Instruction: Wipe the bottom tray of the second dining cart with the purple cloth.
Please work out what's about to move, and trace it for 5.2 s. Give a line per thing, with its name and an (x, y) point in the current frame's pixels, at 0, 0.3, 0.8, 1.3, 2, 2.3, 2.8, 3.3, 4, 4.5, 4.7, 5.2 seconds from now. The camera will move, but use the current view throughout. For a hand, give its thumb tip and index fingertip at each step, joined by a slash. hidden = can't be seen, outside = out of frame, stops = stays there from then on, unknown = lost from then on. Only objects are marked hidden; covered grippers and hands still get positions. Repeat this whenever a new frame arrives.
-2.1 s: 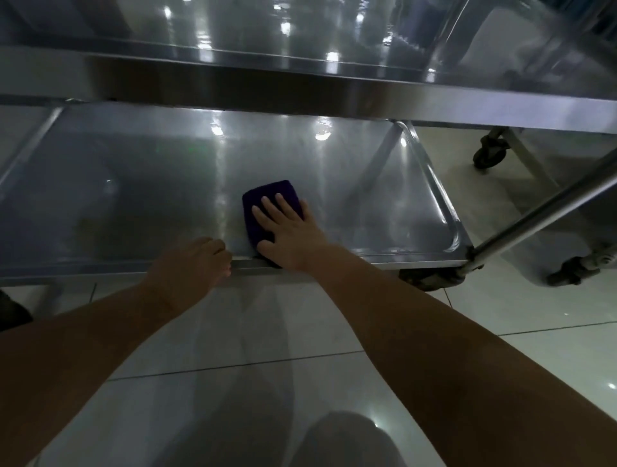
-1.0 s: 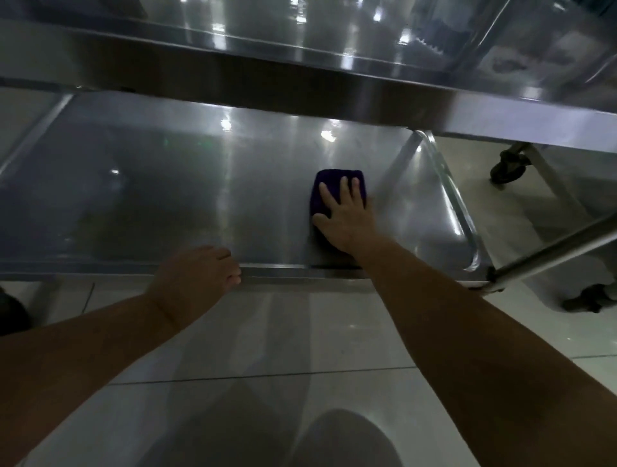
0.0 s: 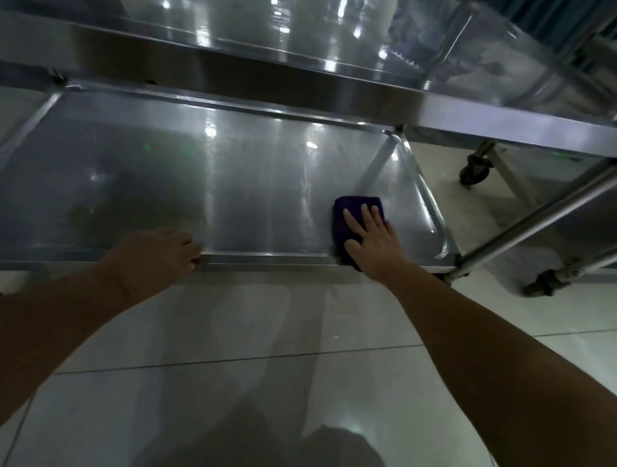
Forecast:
purple cloth: (358, 227) (427, 243) (319, 239) (155, 225) (100, 217) (221, 216) (73, 182) outside outside outside outside (17, 152)
left hand: (192, 262)/(185, 263) (193, 264)/(183, 265) (166, 270)/(167, 274) outside outside outside outside outside outside outside outside outside
right hand: (348, 240)/(349, 211) (413, 253)/(423, 228) (294, 252)/(314, 222) (120, 247)/(145, 209) (72, 240)/(89, 201) (195, 223)/(220, 194) (38, 197)/(60, 159) outside outside outside outside outside

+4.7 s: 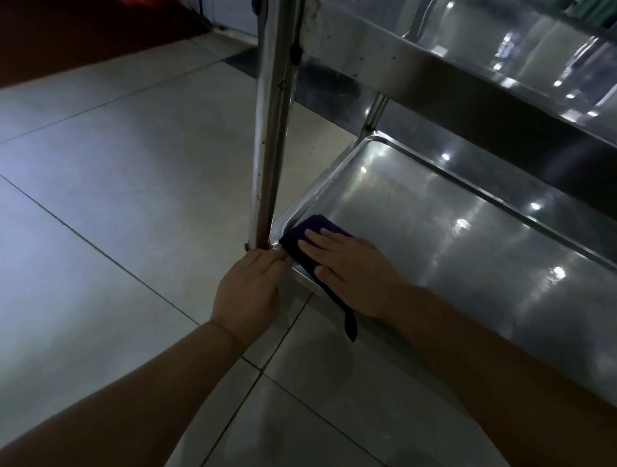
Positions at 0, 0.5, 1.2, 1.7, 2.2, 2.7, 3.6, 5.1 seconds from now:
purple cloth: (316, 248) (351, 195) (364, 271) (398, 285) (430, 236) (388, 272) (358, 192) (356, 275)
left hand: (268, 293)/(287, 266) (274, 275)/(288, 257) (305, 265)/(306, 257) (395, 254)/(390, 244) (411, 230)/(408, 216) (367, 239)/(361, 210) (278, 282)/(292, 270) (273, 293)/(289, 270)
right hand: (318, 258)/(302, 230) (345, 188)/(344, 169) (367, 301)/(364, 252) (423, 275)/(423, 264) (452, 257)/(452, 242) (415, 266)/(417, 239) (354, 192)/(350, 176) (365, 299)/(346, 264)

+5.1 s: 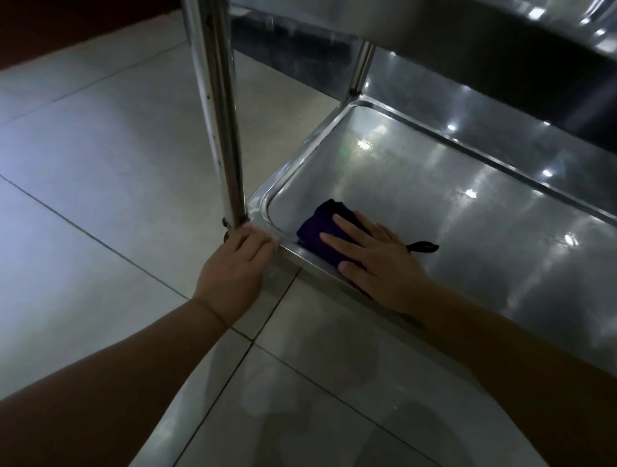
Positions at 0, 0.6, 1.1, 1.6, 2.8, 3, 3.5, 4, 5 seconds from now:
purple cloth: (335, 237) (396, 234) (464, 242) (451, 277) (543, 333) (599, 352) outside (616, 326) (584, 389)
left hand: (254, 261)/(268, 237) (253, 285)/(268, 246) (336, 313)/(367, 273) (347, 311)/(376, 270) (532, 384)/(521, 295) (516, 382)/(516, 301) (516, 384)/(498, 311) (517, 386)/(493, 312) (522, 388)/(506, 303)
right hand: (342, 259)/(325, 227) (389, 248)/(379, 222) (459, 256)/(451, 230) (445, 295)/(431, 262) (520, 351)/(518, 310) (597, 375)/(576, 334) outside (601, 332)/(602, 304) (565, 413)/(560, 384)

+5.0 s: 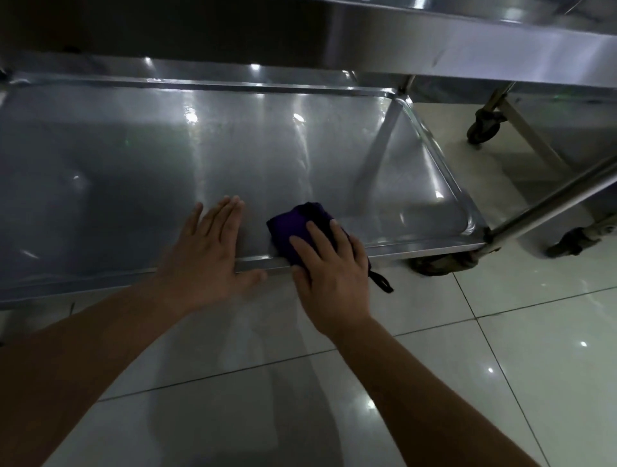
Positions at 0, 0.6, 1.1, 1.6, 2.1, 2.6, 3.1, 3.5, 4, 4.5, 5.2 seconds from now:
purple cloth: (306, 236) (456, 228) (448, 232) (302, 248) (248, 253) (32, 273) outside (27, 274) (260, 251) (412, 239) (598, 243)
left hand: (266, 268)/(232, 207) (270, 264)/(230, 214) (269, 266)/(232, 215) (261, 273)/(232, 207) (44, 332)/(27, 288) outside outside outside (195, 283)/(194, 237) (353, 243)/(373, 201) (583, 227)/(565, 235)
right hand: (297, 264)/(297, 243) (450, 246)/(454, 216) (436, 266)/(438, 208) (289, 279)/(286, 231) (243, 286)/(231, 235) (34, 310)/outside outside (50, 316)/outside (268, 287)/(241, 232) (417, 272)/(404, 222) (602, 292)/(612, 234)

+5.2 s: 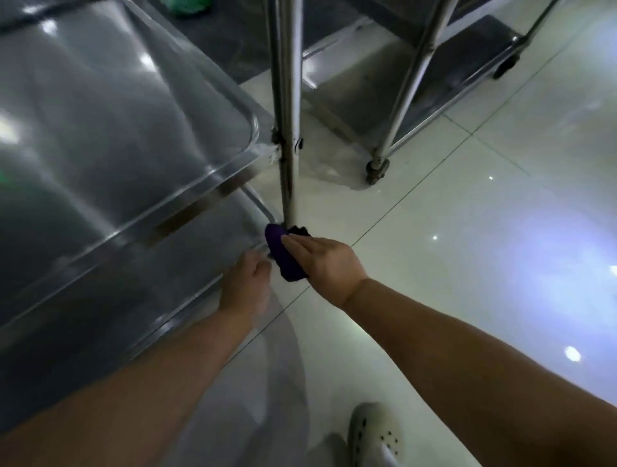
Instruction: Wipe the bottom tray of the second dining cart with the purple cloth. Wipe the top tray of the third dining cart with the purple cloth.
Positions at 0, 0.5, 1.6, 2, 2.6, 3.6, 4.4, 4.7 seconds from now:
purple cloth: (288, 250) outside hidden hidden outside outside outside outside
left hand: (263, 258)/(267, 258) outside unknown
right hand: (303, 276)/(289, 244) outside unknown

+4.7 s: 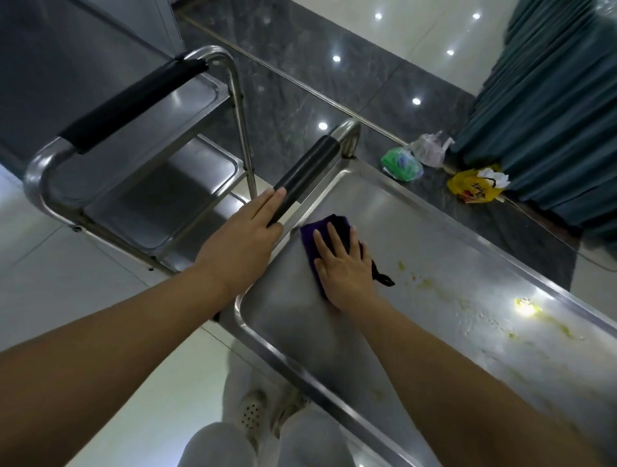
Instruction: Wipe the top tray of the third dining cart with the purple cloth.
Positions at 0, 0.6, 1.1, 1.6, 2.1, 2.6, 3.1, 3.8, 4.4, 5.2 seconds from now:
purple cloth: (330, 249) (285, 331) (381, 255) (435, 225) (409, 266) (358, 357) (384, 364) (454, 282) (479, 297) (423, 436)
left hand: (268, 241)/(279, 229) (283, 282)/(303, 255) (322, 336)/(329, 278) (325, 347)/(332, 279) (318, 360)/(323, 288) (315, 360)/(316, 301) (327, 374)/(340, 316) (378, 379)/(362, 326) (374, 379)/(358, 328) (375, 390)/(359, 344)
right hand: (317, 256)/(317, 228) (282, 360)/(270, 327) (373, 266)/(363, 239) (425, 230)/(421, 206) (395, 276)/(396, 246) (348, 380)/(337, 337) (385, 392)/(365, 355) (450, 297)/(437, 268) (460, 306)/(462, 274) outside/(396, 427)

